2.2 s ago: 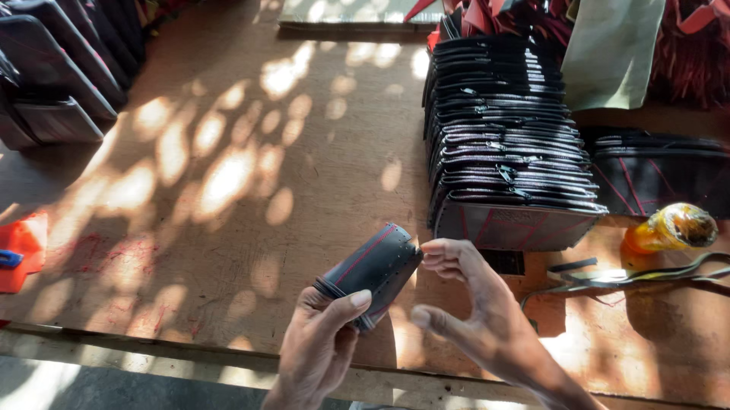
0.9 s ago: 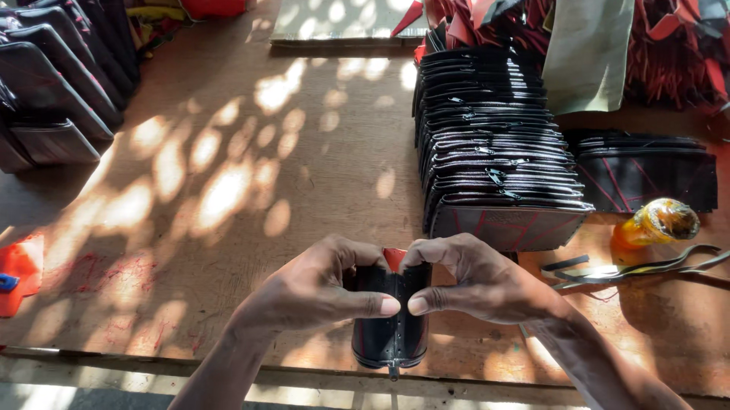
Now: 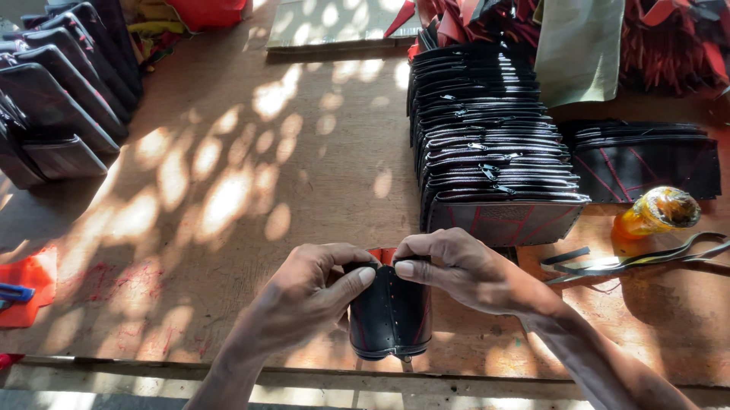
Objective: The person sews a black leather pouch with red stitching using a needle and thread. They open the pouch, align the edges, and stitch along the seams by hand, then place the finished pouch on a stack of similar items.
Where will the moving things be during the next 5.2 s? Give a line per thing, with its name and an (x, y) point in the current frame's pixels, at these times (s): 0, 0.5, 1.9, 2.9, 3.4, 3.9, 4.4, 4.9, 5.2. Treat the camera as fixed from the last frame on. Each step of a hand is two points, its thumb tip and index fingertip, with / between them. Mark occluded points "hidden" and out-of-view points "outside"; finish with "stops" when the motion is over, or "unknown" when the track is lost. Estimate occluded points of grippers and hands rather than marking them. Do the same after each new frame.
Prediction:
black leather pouch with red stitching and red lining: (390, 307) (382, 324) (373, 267) (372, 261) (375, 280) (407, 307) (420, 321) (415, 312) (415, 314)
left hand: (373, 276)/(383, 276) (381, 300)/(379, 295) (451, 314)/(441, 299) (362, 286)/(379, 309) (286, 249)/(295, 267) (383, 307)/(386, 285) (411, 324)/(430, 316) (403, 297)/(413, 289) (409, 297)/(416, 294)
right hand: (396, 272)/(400, 277) (413, 254)/(398, 234) (452, 290)/(418, 270) (455, 281)/(419, 289) (387, 248)/(375, 229) (443, 353)/(418, 278) (461, 315)/(399, 268) (430, 294)/(419, 284) (431, 296)/(424, 290)

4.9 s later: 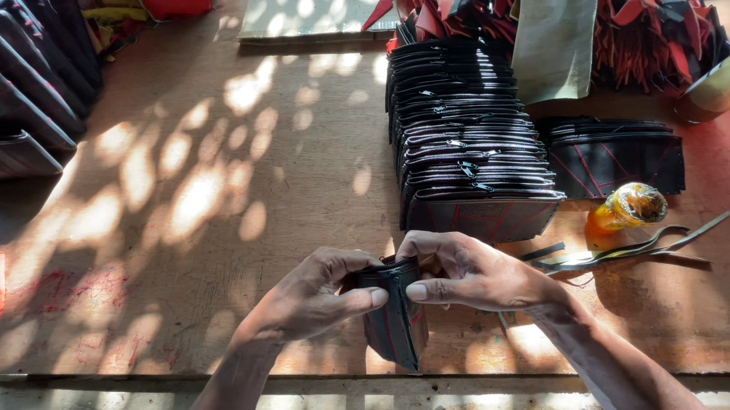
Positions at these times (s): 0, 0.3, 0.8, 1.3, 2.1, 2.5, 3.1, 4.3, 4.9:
black leather pouch with red stitching and red lining: (395, 313) (395, 315) (395, 316) (380, 302) (356, 278) (372, 315) (380, 313) (383, 319) (385, 325)
left hand: (382, 298)/(393, 289) (389, 298)/(396, 294) (390, 303)/(398, 296) (377, 301)/(373, 305) (365, 301)/(367, 281) (380, 355)/(379, 266) (359, 298)/(352, 270) (379, 301)/(379, 301) (381, 306)/(383, 309)
right hand: (410, 295)/(399, 284) (411, 297)/(404, 290) (405, 305)/(408, 289) (401, 270)/(401, 199) (383, 311)/(381, 269) (394, 323)/(389, 314) (408, 308)/(403, 294) (396, 307)/(399, 300) (398, 305)/(407, 312)

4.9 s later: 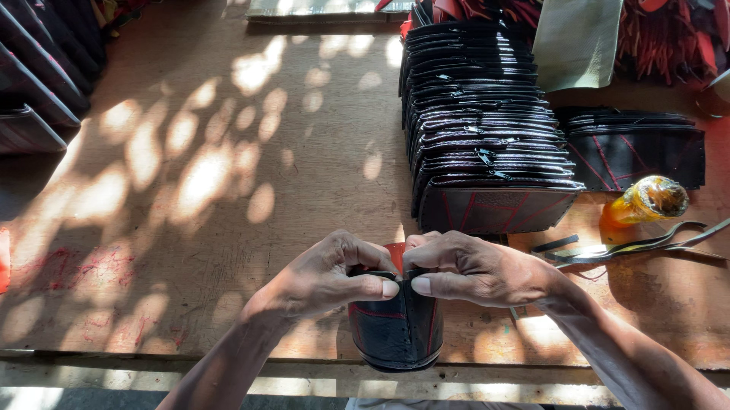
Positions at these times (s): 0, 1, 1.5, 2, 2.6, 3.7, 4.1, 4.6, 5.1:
left hand: (392, 292)/(394, 296) (395, 296)/(384, 304) (393, 297)/(392, 295) (387, 291)/(386, 289) (390, 285)/(391, 291) (390, 297)/(376, 301) (388, 295)/(380, 296) stops
right hand: (410, 292)/(419, 299) (417, 294)/(392, 296) (410, 295)/(393, 285) (407, 288)/(380, 286) (407, 289)/(395, 292) (407, 290)/(380, 285) (406, 288)/(381, 282) (404, 286)/(384, 285) (402, 283)/(388, 282)

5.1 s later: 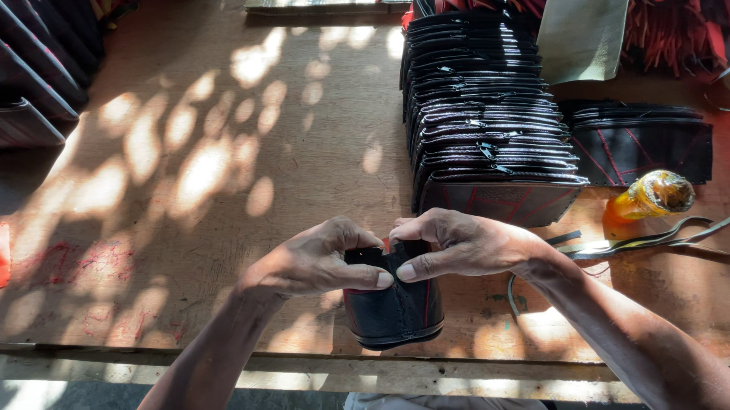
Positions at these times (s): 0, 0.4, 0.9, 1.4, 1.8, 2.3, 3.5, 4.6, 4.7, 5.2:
black leather pouch with red stitching and red lining: (394, 296) (390, 288) (362, 255) (373, 252) (375, 252) (374, 251) (361, 268) (358, 271) (355, 274) (366, 269)
left hand: (390, 286)/(381, 289) (380, 271)/(378, 272) (341, 253)/(359, 244) (369, 234)/(376, 219) (379, 237)/(382, 213) (377, 234)/(378, 216) (351, 245)/(358, 231) (372, 262)/(372, 245) (354, 257)/(354, 238) (359, 251)/(372, 237)
right hand: (402, 279)/(388, 278) (387, 269)/(389, 253) (378, 276)/(361, 252) (401, 255)/(381, 228) (402, 254)/(384, 232) (396, 254)/(392, 236) (397, 275)/(383, 255) (388, 269)/(382, 249) (390, 276)/(377, 253) (394, 292)/(387, 229)

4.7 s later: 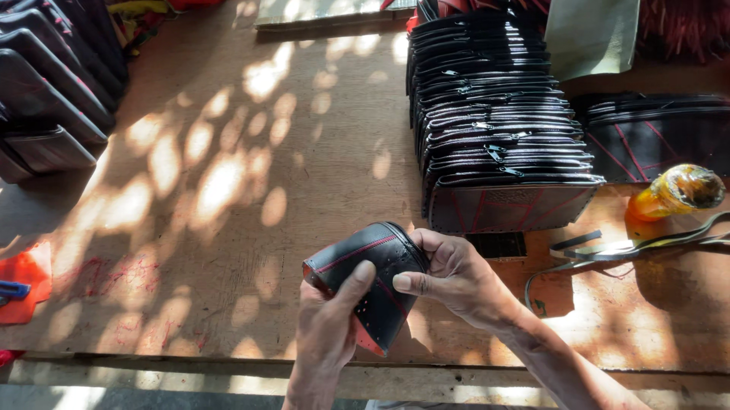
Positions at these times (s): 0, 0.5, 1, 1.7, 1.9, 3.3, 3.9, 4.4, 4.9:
black leather pouch with red stitching and red lining: (366, 281) (377, 277) (382, 266) (378, 265) (374, 264) (418, 325) (430, 332) stops
left hand: (364, 265)/(364, 245) (368, 259)/(381, 244) (375, 262)/(380, 236) (376, 254)/(373, 232) (386, 265)/(377, 236) (363, 261)/(402, 242) (407, 273)/(403, 246) (409, 276)/(408, 250) (408, 275)/(409, 251)
right hand: (400, 283)/(388, 260) (404, 299)/(396, 235) (414, 284)/(401, 267) (408, 283)/(394, 250) (424, 267)/(409, 253) (432, 260)/(425, 264) (416, 277)/(417, 256) stops

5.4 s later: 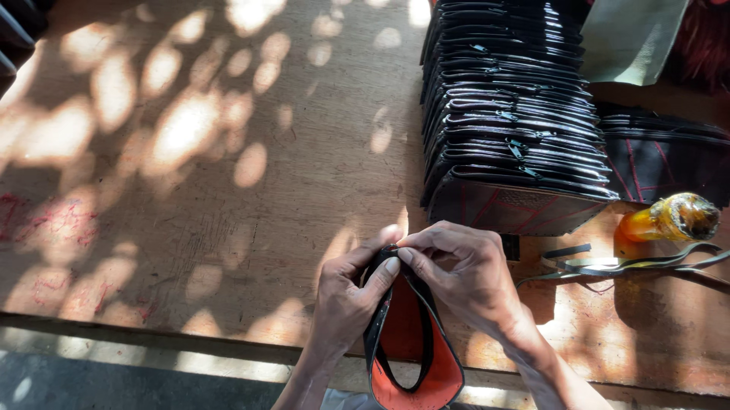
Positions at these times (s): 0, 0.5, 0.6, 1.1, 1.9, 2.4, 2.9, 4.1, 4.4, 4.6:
black leather pouch with red stitching and red lining: (411, 334) (413, 336) (413, 337) (413, 337) (413, 342) stops
left hand: (397, 263)/(396, 229) (391, 260)/(403, 232) (393, 258)/(405, 231) (395, 260)/(402, 231) (394, 290)/(381, 232) (401, 306)/(390, 244) (400, 305)/(390, 246) (395, 302)/(394, 241) (398, 302)/(402, 245) (399, 299)/(404, 243)
right hand: (404, 256)/(403, 245) (404, 258)/(404, 246) (406, 258)/(411, 250) (412, 268)/(409, 254) (422, 280)/(408, 258) (415, 299)/(409, 259) (414, 302)/(412, 266) (414, 302)/(410, 276) (415, 298)/(407, 276) (415, 292)/(410, 275)

